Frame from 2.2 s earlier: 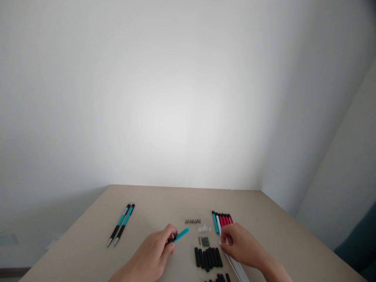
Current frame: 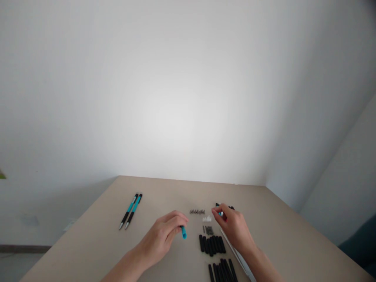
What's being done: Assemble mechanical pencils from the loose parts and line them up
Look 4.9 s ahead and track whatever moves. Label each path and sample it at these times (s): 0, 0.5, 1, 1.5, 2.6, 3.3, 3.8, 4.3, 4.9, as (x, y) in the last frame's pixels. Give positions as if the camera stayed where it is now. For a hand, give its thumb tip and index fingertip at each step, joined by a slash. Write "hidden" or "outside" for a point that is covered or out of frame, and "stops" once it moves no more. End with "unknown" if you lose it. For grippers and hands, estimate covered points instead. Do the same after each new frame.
teal pencil barrel: (184, 232) (189, 225) (190, 226) (190, 228) (186, 222) (186, 225) (186, 226) (188, 227) (190, 232)
thin white refill: (229, 244) hidden hidden hidden (236, 257) (236, 253) (228, 242) (227, 234) (214, 232)
left hand: (180, 226)/(187, 232) (181, 227)/(188, 229) (183, 228)/(190, 232) (183, 232)/(188, 235) (182, 225)/(184, 228) (182, 229)/(186, 230) (182, 229)/(185, 231) (182, 232)/(187, 233) (182, 235)/(189, 237)
right hand: (214, 211)/(214, 216) (206, 219)/(202, 219) (201, 227)/(201, 228) (201, 227)/(198, 224) (228, 231)/(227, 233) (228, 227)/(227, 232) (226, 218)/(226, 224) (221, 212)/(218, 214) (203, 229)/(197, 228)

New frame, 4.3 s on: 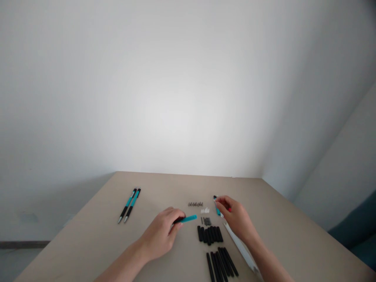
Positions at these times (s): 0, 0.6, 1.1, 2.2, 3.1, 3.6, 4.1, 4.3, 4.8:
teal pencil barrel: (187, 219) (188, 224) (188, 223) (178, 209) (186, 215) (189, 230) (177, 230) stops
thin white refill: (225, 225) (212, 223) (200, 221) (175, 190) (193, 205) (196, 223) (195, 224) stops
left hand: (180, 223)/(186, 224) (180, 226)/(187, 228) (180, 225)/(187, 227) (184, 216)/(181, 214) (188, 217)/(188, 219) (193, 231)/(191, 237) (191, 228)/(192, 235) (190, 223)/(186, 236) (187, 224)/(184, 236)
right hand: (218, 204)/(216, 206) (201, 221)/(196, 220) (206, 221)/(194, 214) (211, 207)/(208, 204) (207, 212)/(205, 206) (202, 216)/(202, 220) (200, 217)/(203, 227) (206, 209)/(206, 218) (212, 217)/(213, 220)

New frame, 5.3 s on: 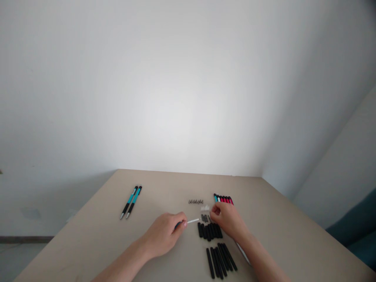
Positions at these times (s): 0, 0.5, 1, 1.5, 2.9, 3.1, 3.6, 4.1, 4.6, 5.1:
thin white refill: (193, 221) (193, 221) (190, 224) (192, 214) (189, 213) stops
small metal spring: (210, 213) (202, 216) (193, 221) (196, 212) (194, 210) stops
long black tube: (210, 262) (210, 262) (210, 262) (210, 262) (210, 262) (210, 262) (210, 262) (210, 262) (207, 266) (201, 271)
left hand: (187, 222)/(184, 232) (186, 221)/(184, 231) (187, 224)/(187, 232) (186, 217)/(185, 227) (183, 214)/(184, 223) stops
right hand: (214, 212)/(213, 216) (204, 214)/(204, 220) (196, 221)/(193, 220) (206, 201)/(204, 199) (204, 207)/(201, 205) (203, 229)/(197, 219) (202, 239)/(193, 224) (209, 232)/(202, 227) (213, 255)/(203, 255) (207, 270)/(201, 276)

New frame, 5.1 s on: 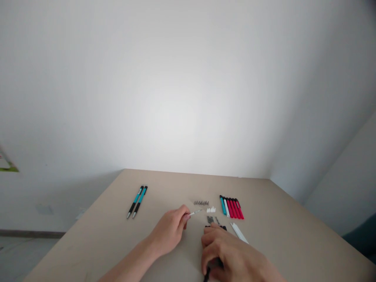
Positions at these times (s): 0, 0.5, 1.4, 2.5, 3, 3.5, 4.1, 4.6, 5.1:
long black tube: (207, 274) (212, 210) (205, 216) (193, 223) (196, 226) (196, 223) (195, 225) (198, 221) (196, 217)
left hand: (188, 215)/(188, 224) (187, 215)/(187, 224) (188, 219)/(190, 227) (195, 226)/(196, 229) (196, 227)/(194, 233) (196, 226)/(195, 230) (195, 227)/(193, 232) (194, 223)/(191, 233) (191, 218)/(190, 225)
right hand: (213, 273)/(207, 280) (219, 212)/(216, 213) (214, 216)/(208, 218) (201, 222)/(202, 230) (200, 228)/(209, 241) (201, 225)/(206, 236) (200, 224)/(203, 233) (212, 204)/(210, 207) (209, 203)/(206, 209)

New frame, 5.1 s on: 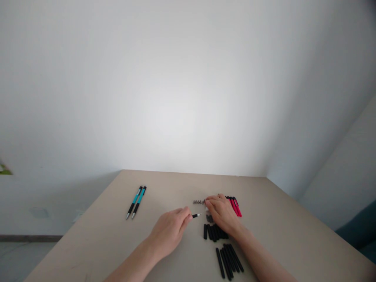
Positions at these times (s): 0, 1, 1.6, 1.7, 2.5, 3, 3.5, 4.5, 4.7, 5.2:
silver cone tip: (206, 202) (201, 211) (203, 211) (203, 212) (203, 212) (197, 231) stops
short black rubber grip: (206, 232) (206, 232) (206, 232) (206, 232) (206, 232) (206, 232) (205, 218) (208, 205) (207, 207) (204, 212)
right hand: (208, 202)/(205, 208) (203, 211)/(201, 213) (204, 211)/(202, 214) (204, 211)/(202, 215) (204, 213)/(203, 217) (202, 238)/(196, 223) (209, 226)/(201, 210) (210, 211)/(210, 198) (209, 212)/(208, 200) (209, 210)/(203, 204)

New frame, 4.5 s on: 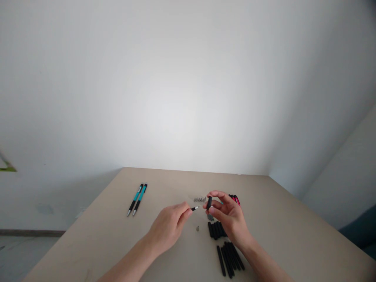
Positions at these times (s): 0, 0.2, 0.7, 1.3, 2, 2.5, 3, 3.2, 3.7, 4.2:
silver cone tip: (197, 228) (197, 228) (197, 228) (197, 228) (199, 221) (200, 216) (202, 214) (200, 217) (197, 217) (199, 221)
short black rubber grip: (209, 203) (208, 204) (206, 210) (193, 220) (192, 217) (193, 217) (193, 218) (194, 218) (193, 217) (195, 221)
left hand: (190, 211)/(187, 221) (190, 210)/(188, 220) (191, 213)/(189, 222) (196, 225)/(195, 220) (192, 219)/(191, 222) (190, 217)/(188, 228) (190, 217)/(187, 228) (191, 217)/(187, 230) (191, 218)/(190, 226) (193, 222)/(191, 229)
right hand: (211, 209)/(211, 196) (210, 210)/(209, 198) (210, 208)/(204, 202) (200, 219)/(195, 215) (202, 227)/(198, 230) (203, 215)/(200, 217) (205, 213)/(202, 215) (203, 216)/(201, 218) (200, 214)/(199, 220) (201, 219)/(203, 228)

